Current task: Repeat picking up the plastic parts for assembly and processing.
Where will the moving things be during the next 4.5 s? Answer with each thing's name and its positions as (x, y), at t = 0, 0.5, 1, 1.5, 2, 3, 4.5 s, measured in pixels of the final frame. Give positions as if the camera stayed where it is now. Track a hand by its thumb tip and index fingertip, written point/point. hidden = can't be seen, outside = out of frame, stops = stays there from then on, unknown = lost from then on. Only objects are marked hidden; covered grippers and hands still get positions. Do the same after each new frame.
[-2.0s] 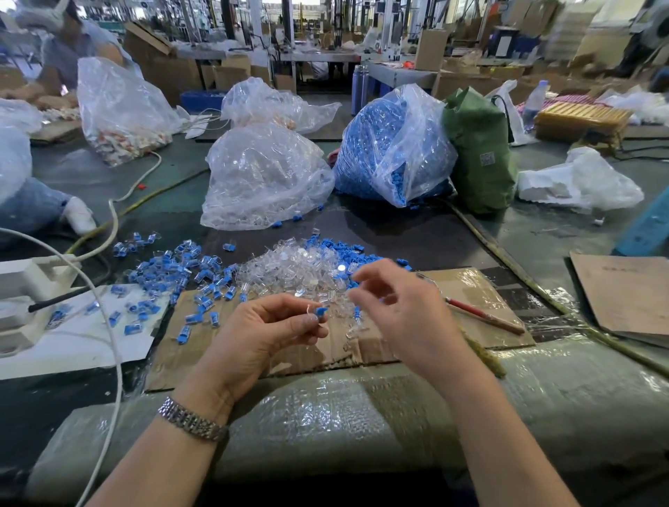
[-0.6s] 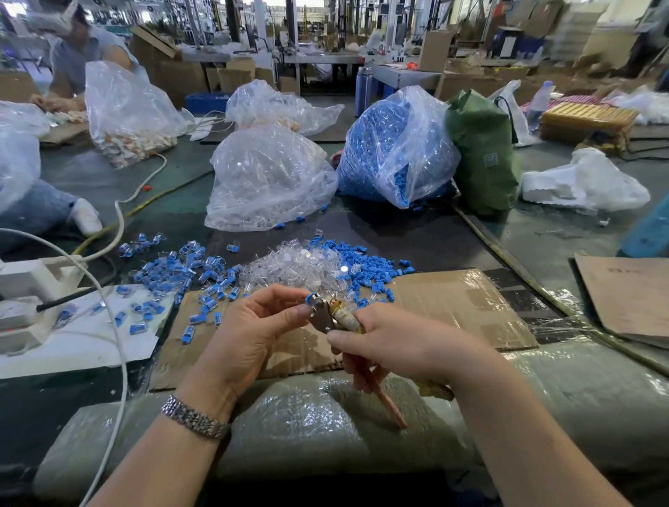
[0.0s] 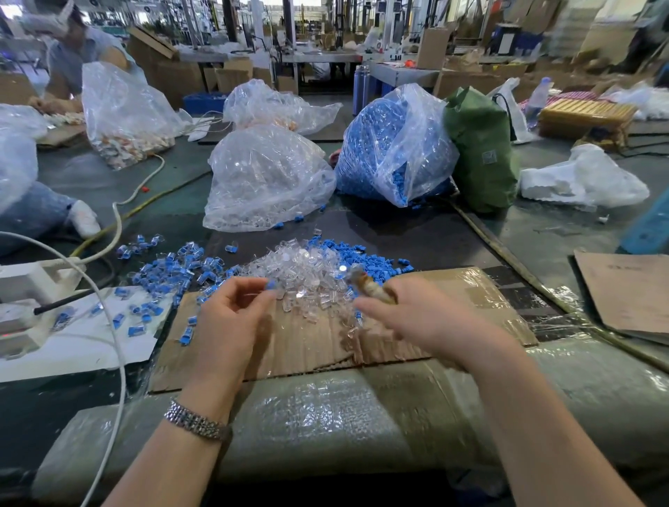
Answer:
pliers with red and yellow handles: (389, 305) (449, 308) (455, 309) (455, 309) (455, 309) (455, 309) (366, 323)
small clear plastic part: hidden hidden hidden (335, 298) (333, 295) (335, 300) (322, 283)
small blue plastic part: hidden hidden hidden hidden (365, 283) (339, 298) (320, 280)
left hand: (274, 293)/(270, 286) (328, 319)/(327, 316) (352, 312)/(350, 292) (329, 298)/(341, 294) (326, 292)/(334, 288) (332, 308)/(340, 298) (317, 292)/(320, 278)
right hand: (353, 303)/(378, 323) (408, 282)/(430, 270) (382, 287)/(383, 291) (381, 282)/(380, 282) (369, 279)/(368, 278) (343, 296)/(344, 298) (331, 315)/(346, 341)

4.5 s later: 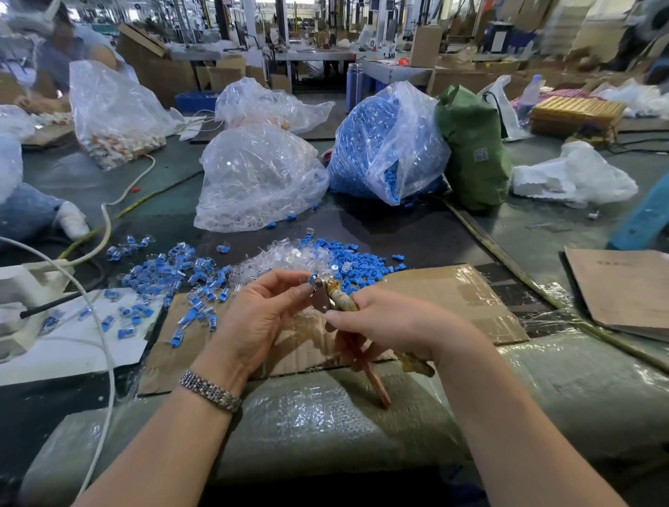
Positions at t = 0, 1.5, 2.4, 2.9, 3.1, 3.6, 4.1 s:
pliers with red and yellow handles: (355, 322) (446, 307) (446, 307) (446, 307) (446, 307) (446, 307) (429, 298)
small clear plastic part: hidden hidden (333, 303) (322, 290) stops
left hand: (308, 292)/(311, 278) (345, 321)/(340, 309) (333, 306)/(336, 299) (327, 303)/(322, 291) (328, 308)/(322, 294) (326, 304)/(332, 290) (324, 301)/(329, 286)
right hand: (322, 315)/(338, 340) (371, 298)/(374, 297) (368, 292)/(374, 295) (341, 286)/(340, 286) (338, 289)/(335, 290) (336, 294)/(333, 293) (404, 301)/(445, 286)

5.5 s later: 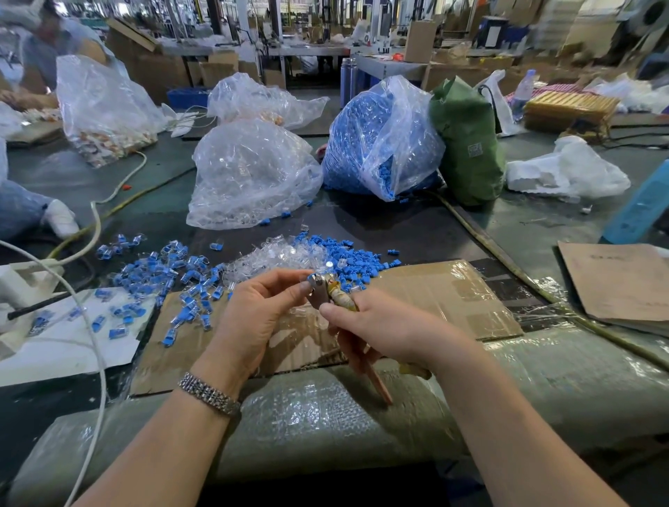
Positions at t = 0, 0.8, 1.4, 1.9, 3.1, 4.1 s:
pliers with red and yellow handles: (353, 319) (446, 304) (446, 304) (446, 304) (423, 287) (350, 319)
small clear plastic part: hidden hidden (325, 294) (310, 278) stops
small blue plastic part: hidden hidden hidden (322, 276) (309, 274) (308, 276)
left hand: (309, 289)/(312, 277) (327, 309)/(335, 294) (324, 303)/(327, 293) (304, 284)/(313, 276) (304, 286)/(311, 273) (305, 286)/(308, 272)
right hand: (317, 306)/(336, 338) (360, 285)/(358, 289) (352, 293)/(354, 289) (332, 275)/(328, 273) (407, 287)/(420, 303) (310, 304)/(328, 334)

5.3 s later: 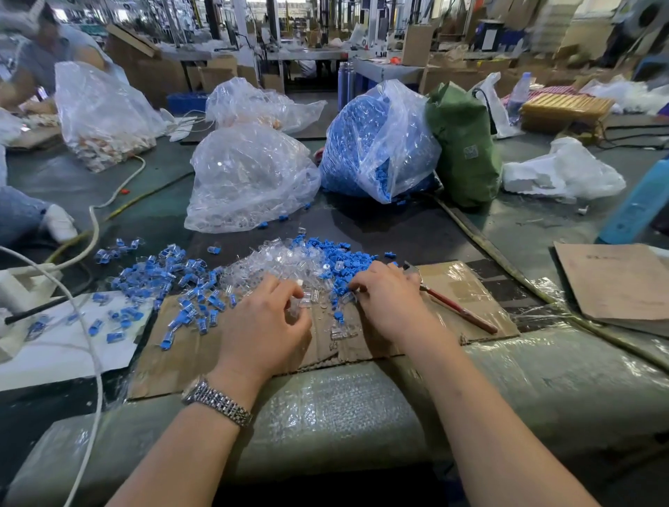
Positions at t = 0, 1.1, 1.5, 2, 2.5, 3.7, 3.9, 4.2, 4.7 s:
pliers with red and yellow handles: (439, 301) (439, 301) (439, 301) (439, 301) (439, 301) (345, 319) (343, 321) (339, 323) (421, 294)
small clear plastic part: hidden (306, 290) (317, 290) (319, 294) (324, 288) (304, 276) (304, 277) (301, 281) hidden
small blue plastic part: hidden hidden (340, 280) (323, 292) (322, 291) (301, 273) (302, 274) (300, 278) hidden
left hand: (305, 305)/(302, 302) (303, 297)/(308, 288) (306, 293)/(317, 286) (315, 298)/(327, 290) (316, 300)/(327, 292) (295, 283)/(301, 271) (298, 284)/(302, 273) (297, 287)/(305, 276) (231, 290)/(235, 276)
right hand: (359, 288)/(346, 284) (358, 284)/(359, 279) (344, 278)/(341, 276) (330, 290)/(328, 289) (325, 292)/(327, 284) (321, 316)/(324, 329) (317, 310)/(325, 330) (300, 298)/(326, 331) (394, 291)/(420, 289)

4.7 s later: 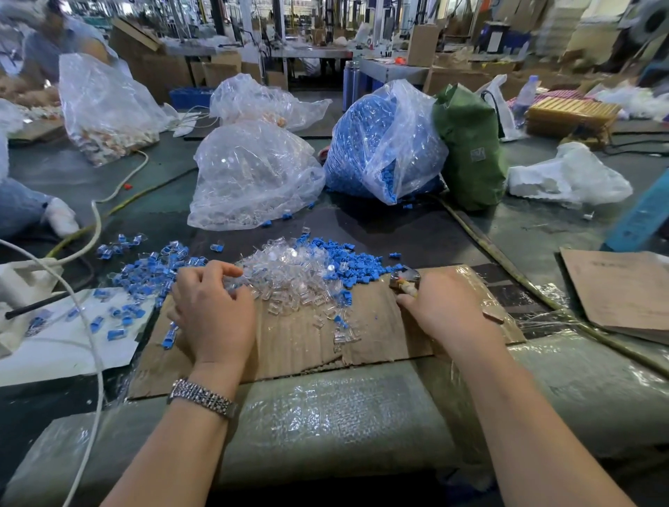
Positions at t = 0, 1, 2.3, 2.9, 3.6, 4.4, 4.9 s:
pliers with red and yellow handles: (429, 298) (442, 305) (442, 305) (442, 305) (442, 305) (413, 301) (359, 322)
small blue plastic part: hidden hidden (322, 285) (321, 294) (323, 296) (310, 277) (311, 279)
left hand: (235, 289)/(239, 275) (311, 305)/(318, 294) (306, 291)/(318, 289) (318, 306)/(325, 299) (319, 306)/(329, 298) (306, 290)/(311, 278) (306, 291)/(310, 279)
right hand: (399, 294)/(425, 292) (379, 284)/(368, 287) (326, 284)/(326, 280) (325, 292)/(325, 292) (326, 297)/(327, 295) (386, 303)/(397, 316) (333, 323)/(342, 338)

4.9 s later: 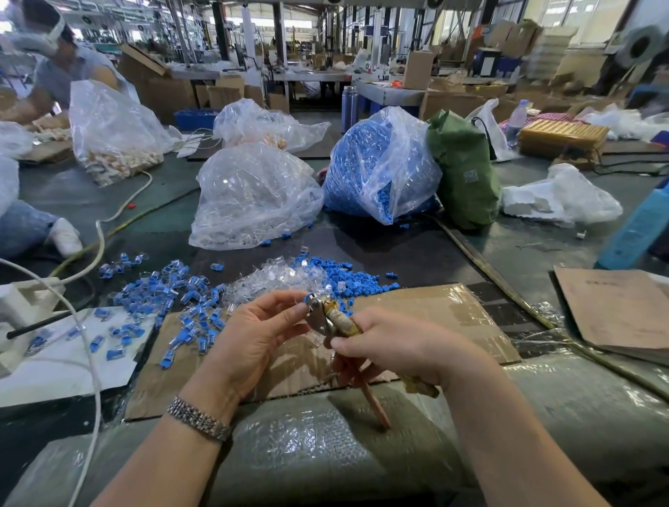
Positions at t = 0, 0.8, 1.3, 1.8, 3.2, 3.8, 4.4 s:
pliers with red and yellow handles: (353, 343) (420, 316) (437, 330) (437, 330) (416, 318) (351, 345) (348, 342)
small clear plastic part: hidden hidden hidden (313, 314) (310, 305) (306, 298) (307, 300)
small blue plastic part: hidden hidden hidden (339, 308) (315, 306) (304, 294) (305, 297)
left hand: (303, 311)/(307, 299) (231, 305)/(227, 285) (330, 345)/(325, 340) (308, 320)/(308, 311) (306, 318)/(314, 300) (299, 310)/(301, 292) (301, 310)/(303, 295)
right hand: (329, 343)/(337, 359) (396, 309)/(419, 309) (357, 307)/(354, 306) (343, 307)/(338, 303) (403, 326)/(423, 318) (328, 344)/(336, 361) (310, 326)/(332, 357)

